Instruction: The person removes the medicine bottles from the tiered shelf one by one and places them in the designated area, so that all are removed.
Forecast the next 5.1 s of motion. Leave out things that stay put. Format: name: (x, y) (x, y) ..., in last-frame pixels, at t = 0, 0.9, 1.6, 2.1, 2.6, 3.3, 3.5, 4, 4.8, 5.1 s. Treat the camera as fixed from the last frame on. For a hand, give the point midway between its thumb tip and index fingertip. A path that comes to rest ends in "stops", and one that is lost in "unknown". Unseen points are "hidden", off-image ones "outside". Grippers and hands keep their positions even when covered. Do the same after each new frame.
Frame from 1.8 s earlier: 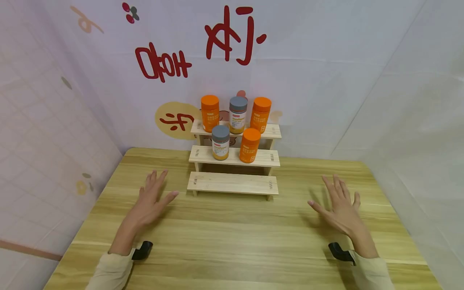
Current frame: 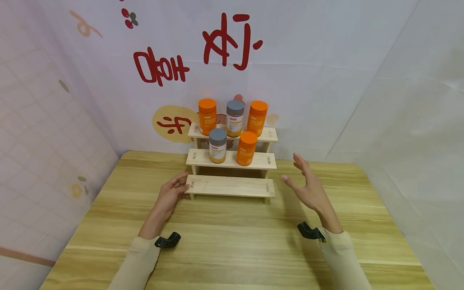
orange medicine bottle: (257, 118) (257, 118) (257, 118) (257, 118) (256, 118) (261, 121) (265, 122) (277, 127) (296, 139) (296, 147)
right hand: (290, 166) (281, 143) (273, 127) (263, 118) (254, 117) (259, 119) (263, 121) (276, 126) (297, 138) (297, 147)

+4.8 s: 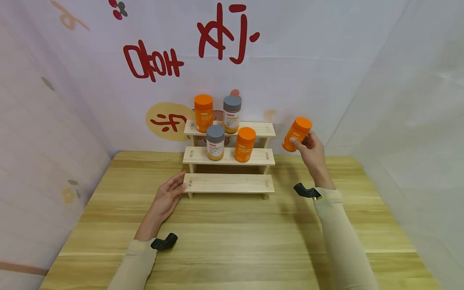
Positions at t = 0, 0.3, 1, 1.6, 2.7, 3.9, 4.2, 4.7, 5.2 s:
orange medicine bottle: (297, 135) (296, 143) (294, 157) (294, 159) stops
right hand: (295, 133) (295, 142) (293, 157) (293, 162) (306, 151) (286, 134) (274, 133) (262, 124) (252, 119)

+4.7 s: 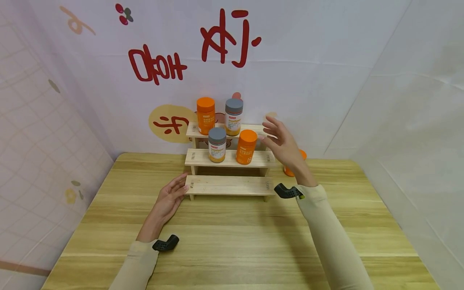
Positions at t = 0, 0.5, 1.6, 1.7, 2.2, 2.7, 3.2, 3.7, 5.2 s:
gray-capped medicine bottle: (233, 117) (233, 117) (233, 117) (233, 117) (234, 117) (243, 114) (257, 116) (271, 122) (310, 145)
right hand: (263, 126) (253, 121) (234, 115) (233, 115) (231, 113) (241, 111) (255, 113) (269, 118) (309, 143)

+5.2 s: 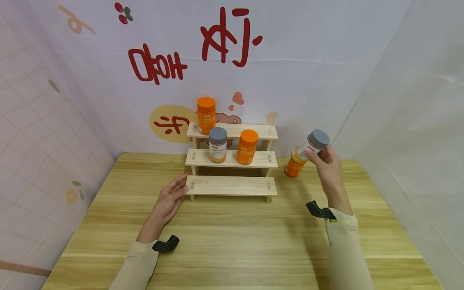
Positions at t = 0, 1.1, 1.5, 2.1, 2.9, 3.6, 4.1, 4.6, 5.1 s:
gray-capped medicine bottle: (312, 146) (324, 163) (319, 168) (316, 167) stops
right hand: (311, 144) (325, 161) (321, 165) (319, 163) (322, 168) (337, 160) (330, 150) (306, 144) (284, 136)

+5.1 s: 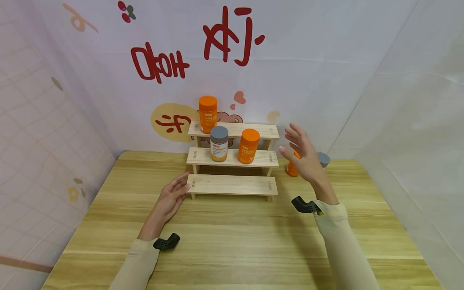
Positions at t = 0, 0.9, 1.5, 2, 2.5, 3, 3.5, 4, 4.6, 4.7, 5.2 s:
orange medicine bottle: (208, 114) (208, 114) (208, 114) (208, 114) (208, 114) (209, 115) (212, 113) (218, 104) (229, 106) (231, 107) (244, 112)
right hand: (286, 136) (258, 120) (238, 109) (223, 107) (211, 109) (205, 112) (209, 109) (215, 101) (225, 102) (227, 103) (241, 108)

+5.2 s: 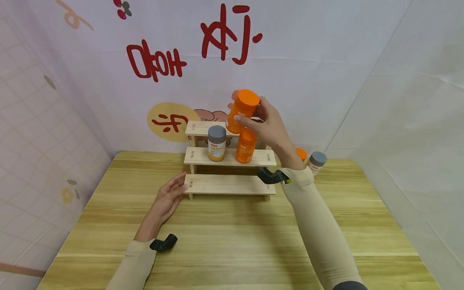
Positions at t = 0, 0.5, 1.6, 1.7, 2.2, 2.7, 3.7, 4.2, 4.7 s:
orange medicine bottle: (242, 111) (257, 119) (288, 139) (290, 142) (295, 156) (298, 164) (301, 176) stops
right hand: (239, 107) (255, 116) (288, 136) (289, 139) (293, 151) (298, 164) (301, 175) (304, 173) (308, 165)

